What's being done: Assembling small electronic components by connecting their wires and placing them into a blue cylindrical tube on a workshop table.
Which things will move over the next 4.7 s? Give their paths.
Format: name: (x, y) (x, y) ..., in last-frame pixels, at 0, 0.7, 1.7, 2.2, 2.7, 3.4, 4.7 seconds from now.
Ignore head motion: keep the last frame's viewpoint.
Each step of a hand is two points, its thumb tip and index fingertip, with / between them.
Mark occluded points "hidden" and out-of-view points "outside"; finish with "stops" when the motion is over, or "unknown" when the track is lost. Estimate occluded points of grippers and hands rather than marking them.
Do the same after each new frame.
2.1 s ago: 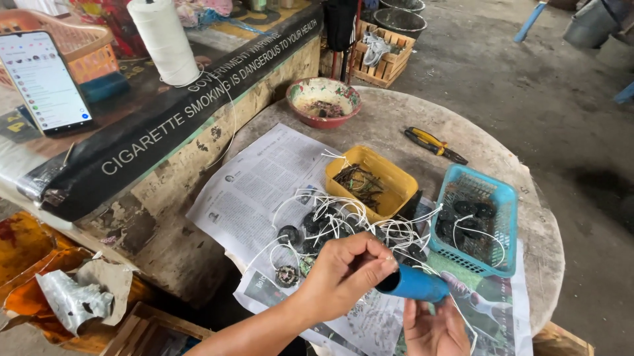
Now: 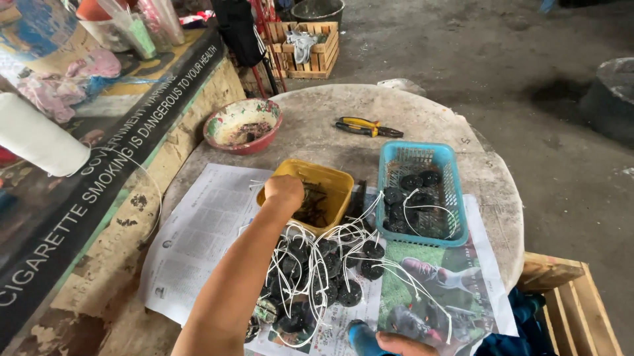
blue plastic tube: (365, 341) (379, 328) (378, 333) (379, 333) (369, 329) stops
rusty nail: hidden (366, 351) (370, 345) (369, 342) (363, 330) (356, 320) (356, 318)
left hand: (291, 197)/(293, 197) (354, 348)/(341, 353) (354, 334)/outside (349, 333)/outside (353, 327)/(336, 329) (337, 309)/(328, 337) (332, 319)/(341, 355)
right hand: (389, 353)/(386, 343) (399, 332)/(386, 337) (401, 327)/(382, 324) (398, 325)/(380, 325) (373, 339)/(366, 316) (362, 327)/(363, 295) (360, 335)/(370, 300)

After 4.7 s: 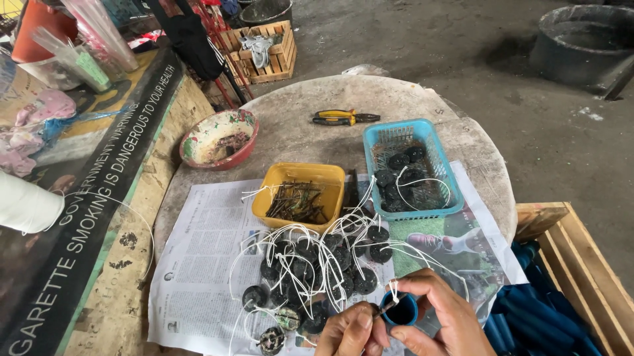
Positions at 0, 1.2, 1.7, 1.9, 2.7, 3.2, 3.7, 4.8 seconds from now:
blue plastic tube: (398, 311) (405, 324) (408, 325) (412, 322) (414, 331) (420, 341) (410, 348) (415, 336)
rusty nail: (387, 308) (401, 324) (408, 325) (411, 322) (413, 327) (414, 331) (408, 336) (401, 334)
left hand: (365, 314)/(381, 347) (385, 328)/outside (387, 325)/(384, 351) (388, 316)/(392, 334) (399, 309)/(419, 298) (396, 329)/(393, 337) (382, 342)/(386, 331) (393, 334)/(383, 338)
right hand: (395, 323)/(394, 286) (407, 338)/(407, 303) (426, 326)/(414, 313) (426, 317)/(420, 323) (421, 315)/(415, 319) (408, 355)/(414, 317) outside/(409, 324) outside/(431, 323)

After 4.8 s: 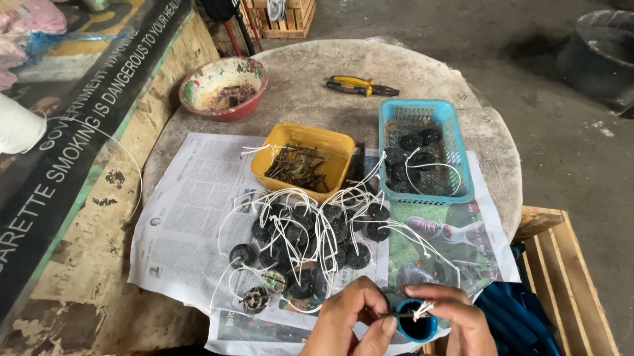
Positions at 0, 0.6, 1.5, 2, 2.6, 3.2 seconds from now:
blue plastic tube: (413, 318) (408, 324) (401, 292) (376, 309) (374, 318) (369, 312)
black disc with white string: hidden hidden (358, 292) (332, 310) (326, 318) (366, 264)
rusty nail: (400, 314) (404, 326) hidden hidden (425, 303) hidden
left hand: (394, 314)/(380, 316) (389, 316)/(377, 327) (370, 320)/(358, 270) (349, 330)/(334, 285) (342, 346)/(329, 287) outside/(364, 319)
right hand: (431, 355)/(431, 308) (412, 343)/(419, 308) (470, 264)/(467, 270) (360, 324)/(351, 282) (354, 336)/(344, 298) (358, 313)/(379, 247)

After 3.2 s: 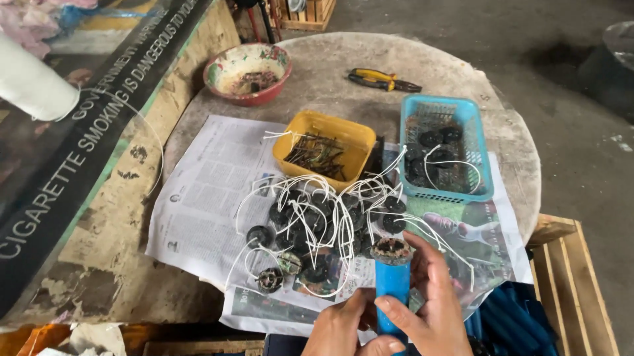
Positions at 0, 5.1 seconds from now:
left hand: (396, 334)/(384, 303) (344, 305)/(344, 292)
right hand: (383, 294)/(404, 235) (434, 305)/(442, 258)

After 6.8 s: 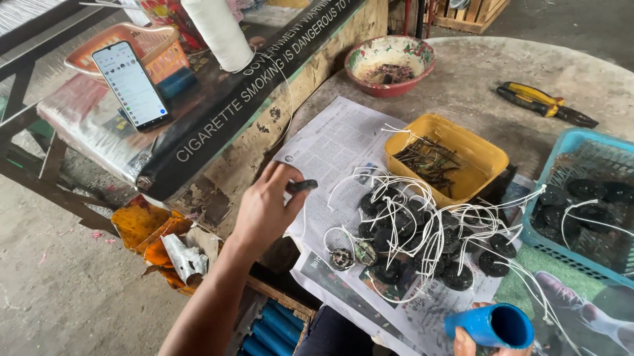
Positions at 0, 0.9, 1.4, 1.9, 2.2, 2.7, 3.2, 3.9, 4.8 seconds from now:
blue plastic tube: (485, 324) (483, 324) (505, 313) (480, 338) (466, 326) (468, 326) (474, 309) (499, 326) (497, 355)
black disc with white string: (301, 186) (429, 302) outside (455, 252) (479, 273) (484, 313) (470, 273) (405, 256) outside
left hand: (301, 190)/(296, 181) (387, 300)/(389, 294) outside (414, 267)/(426, 237) (437, 287)/(448, 260) (451, 305)/(478, 303) (454, 283)/(458, 267) (379, 266)/(379, 250) outside/(442, 341)

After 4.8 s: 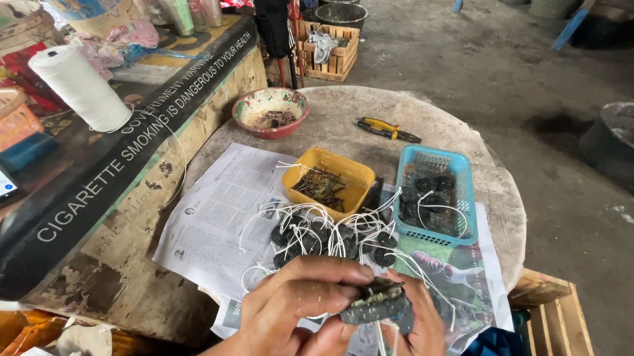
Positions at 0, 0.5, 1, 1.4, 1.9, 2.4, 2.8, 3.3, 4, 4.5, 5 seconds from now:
blue plastic tube: (401, 320) (391, 312) (382, 309) (388, 312) (372, 316) (365, 301) (428, 292) (426, 297) (378, 316) (409, 320) hidden
black disc with white string: (374, 302) (369, 288) (365, 238) (387, 288) (380, 294) (392, 295) (459, 260) (456, 266) hidden hidden hidden
left hand: (351, 319)/(344, 299) (339, 312)/(338, 283) (352, 259)/(348, 247) (374, 308)/(377, 292) (373, 320)/(364, 282) (366, 319)/(361, 277) (367, 329)/(360, 309) (365, 319)/(370, 318) (382, 294)/(369, 297) (410, 320)/(394, 321) (416, 345)/(434, 335)
right hand: (380, 314)/(389, 272) (379, 317)/(390, 277) (368, 321)/(381, 277) (373, 314)/(386, 277) (366, 319)/(394, 271) (382, 311)/(394, 275) (469, 278)/(451, 255) (464, 283)/(448, 261) (406, 332)/(416, 304) (407, 330)/(397, 327) (415, 327)/(406, 332)

